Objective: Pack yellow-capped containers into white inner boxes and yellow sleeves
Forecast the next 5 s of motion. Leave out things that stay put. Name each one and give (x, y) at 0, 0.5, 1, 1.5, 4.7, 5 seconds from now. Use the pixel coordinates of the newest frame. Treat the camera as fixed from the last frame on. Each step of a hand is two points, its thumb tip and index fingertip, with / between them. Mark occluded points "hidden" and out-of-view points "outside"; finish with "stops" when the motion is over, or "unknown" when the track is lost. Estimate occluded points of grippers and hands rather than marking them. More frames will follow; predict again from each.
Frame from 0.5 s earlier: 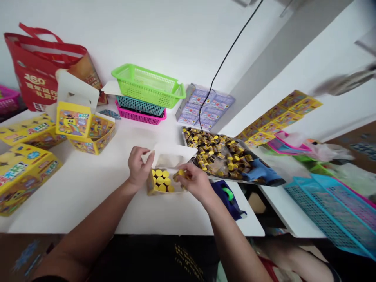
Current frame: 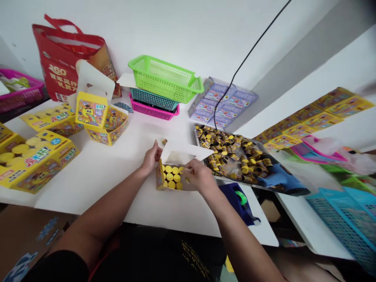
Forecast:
first bunch of yellow-capped containers: (184, 171) (190, 175) (188, 176) stops
left hand: (157, 140)/(162, 153) (193, 178)/(193, 171) (158, 137)/(161, 134) (164, 138)/(162, 135) (171, 142)/(164, 148) (160, 128)/(158, 136)
right hand: (181, 170)/(182, 168) (194, 165)/(194, 168) (190, 178)/(183, 171) (204, 176)/(205, 178) (215, 154)/(220, 157) (228, 151)/(232, 151)

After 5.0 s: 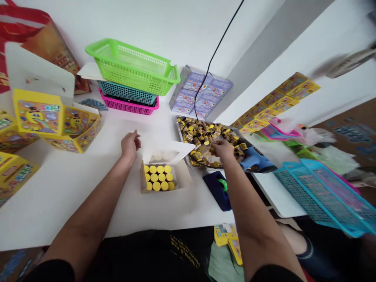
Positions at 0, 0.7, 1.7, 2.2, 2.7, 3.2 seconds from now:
second bunch of yellow-capped containers: (214, 149) (217, 185) (208, 194) (187, 169) (179, 164) (176, 175)
left hand: (138, 128)/(137, 136) (174, 185)/(174, 191) (210, 185)/(203, 179) (203, 172)/(189, 163) (180, 169)/(179, 164) (175, 170)/(176, 172)
right hand: (209, 143)/(212, 141) (222, 182)/(225, 177) (216, 192)/(210, 181) (198, 168)/(188, 159) (206, 183)/(201, 185) (203, 183)/(197, 185)

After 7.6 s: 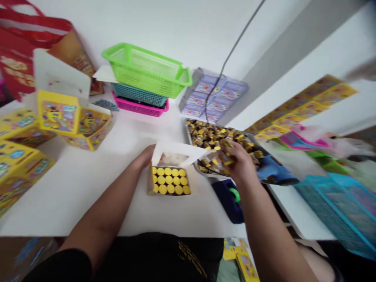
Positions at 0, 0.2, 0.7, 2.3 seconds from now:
third bunch of yellow-capped containers: (227, 154) (189, 173) (158, 169) (156, 167)
right hand: (222, 149)/(218, 144) (183, 178)/(178, 165) (154, 175)/(154, 167) (212, 159)/(213, 156)

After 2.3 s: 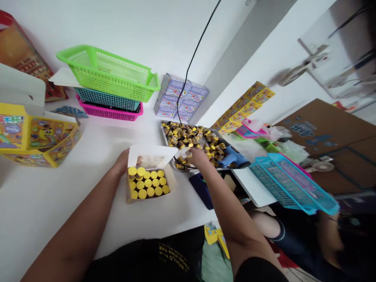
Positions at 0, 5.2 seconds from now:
right hand: (187, 156)/(188, 153) (178, 145)/(176, 138)

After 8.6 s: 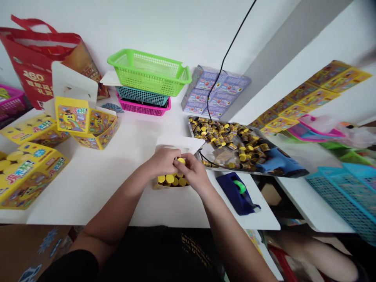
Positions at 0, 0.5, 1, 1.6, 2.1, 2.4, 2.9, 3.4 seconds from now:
fifth bunch of yellow-capped containers: hidden hidden hidden hidden hidden (207, 144) (192, 168) (178, 169)
left hand: (179, 170)/(176, 163) (171, 180)/(171, 168) (175, 172)/(168, 162) (160, 134)/(158, 144) (166, 140)/(159, 146) unknown
right hand: (175, 161)/(178, 160) (174, 159)/(175, 160) (179, 166)/(181, 169) (210, 150)/(208, 154) (203, 142)/(201, 138) (204, 147)/(205, 144) (189, 178)/(192, 171) (176, 175)/(179, 170)

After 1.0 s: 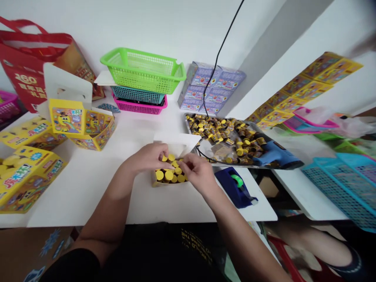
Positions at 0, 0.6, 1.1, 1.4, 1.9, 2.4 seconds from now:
fifth bunch of yellow-capped containers: hidden hidden hidden (204, 140) (189, 163) (176, 166)
left hand: (172, 169)/(165, 160) (157, 132)/(154, 142) (163, 138)/(157, 144) unknown
right hand: (176, 162)/(178, 165) (206, 146)/(205, 150) (200, 138)/(198, 134) (202, 142)/(202, 140) (186, 174)/(189, 167) (174, 172)/(177, 166)

